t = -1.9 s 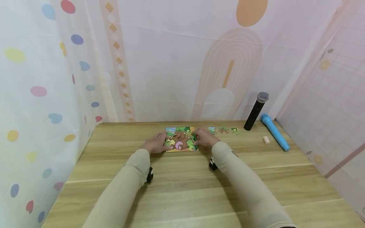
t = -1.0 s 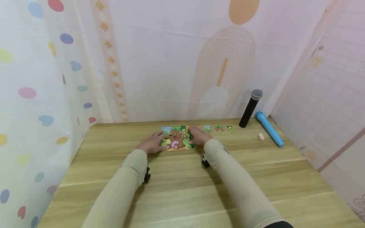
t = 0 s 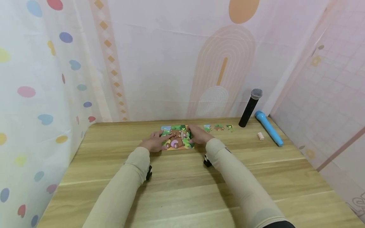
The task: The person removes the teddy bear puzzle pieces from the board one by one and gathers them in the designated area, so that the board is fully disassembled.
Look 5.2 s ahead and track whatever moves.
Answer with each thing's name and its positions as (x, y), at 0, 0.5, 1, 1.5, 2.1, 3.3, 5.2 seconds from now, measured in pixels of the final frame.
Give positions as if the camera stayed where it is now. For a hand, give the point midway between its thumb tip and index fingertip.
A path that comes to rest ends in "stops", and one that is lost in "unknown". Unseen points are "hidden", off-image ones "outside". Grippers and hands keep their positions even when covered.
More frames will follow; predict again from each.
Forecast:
brown and green jigsaw piece: (186, 135) (186, 133) (186, 134) (188, 134) (195, 133) (222, 133) (233, 136)
right hand: (179, 137) (177, 136) (177, 135) (180, 135) (188, 134) (214, 133) (222, 131)

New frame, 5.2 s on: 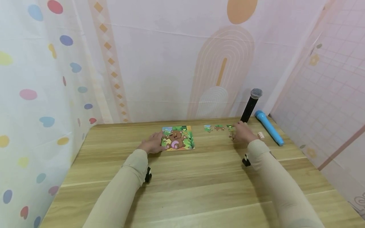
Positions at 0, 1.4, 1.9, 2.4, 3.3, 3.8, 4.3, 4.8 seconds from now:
right hand: (222, 131) (172, 140) (173, 139) (173, 139) (173, 139) (172, 138) (169, 135) (169, 136)

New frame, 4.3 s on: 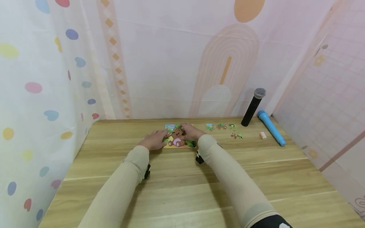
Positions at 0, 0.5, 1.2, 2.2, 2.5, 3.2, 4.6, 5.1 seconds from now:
brown bear-face jigsaw piece: (180, 133) (180, 133) (178, 133) (180, 132) (180, 132) (180, 133) (209, 130) (221, 131)
right hand: (171, 133) (171, 134) (172, 134) (172, 133) (173, 133) (174, 132) (200, 128) (213, 132)

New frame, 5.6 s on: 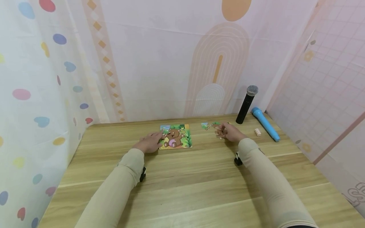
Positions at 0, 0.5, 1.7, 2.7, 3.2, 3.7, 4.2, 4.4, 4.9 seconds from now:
brown, green and yellow jigsaw piece: (166, 135) (166, 135) (166, 135) (165, 135) (165, 135) (165, 135) (166, 135) (166, 135) (173, 132)
right hand: (213, 132) (213, 132) (166, 136) (159, 139) (159, 137) (160, 134) (160, 134) (161, 133) (168, 131)

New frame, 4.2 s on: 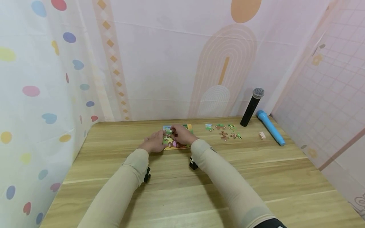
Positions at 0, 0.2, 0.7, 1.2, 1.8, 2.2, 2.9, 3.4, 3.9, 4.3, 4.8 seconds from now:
brown, green and yellow jigsaw piece: (169, 135) (170, 135) (177, 133) (191, 130) (205, 134) (211, 136) stops
right hand: (164, 133) (165, 133) (172, 132) (185, 130) (199, 133) (204, 134) (196, 133) (181, 142) stops

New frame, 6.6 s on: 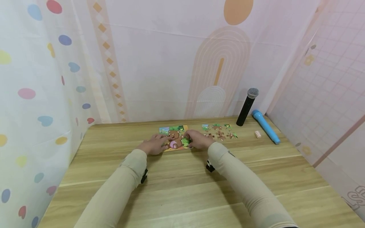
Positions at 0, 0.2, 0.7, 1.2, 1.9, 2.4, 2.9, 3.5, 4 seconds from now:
green leafy corner jigsaw piece: (186, 142) (186, 143) (186, 142) (199, 139) (223, 140) (234, 144) (237, 146) stops
right hand: (177, 141) (178, 141) (180, 139) (192, 137) (216, 138) (226, 142) stops

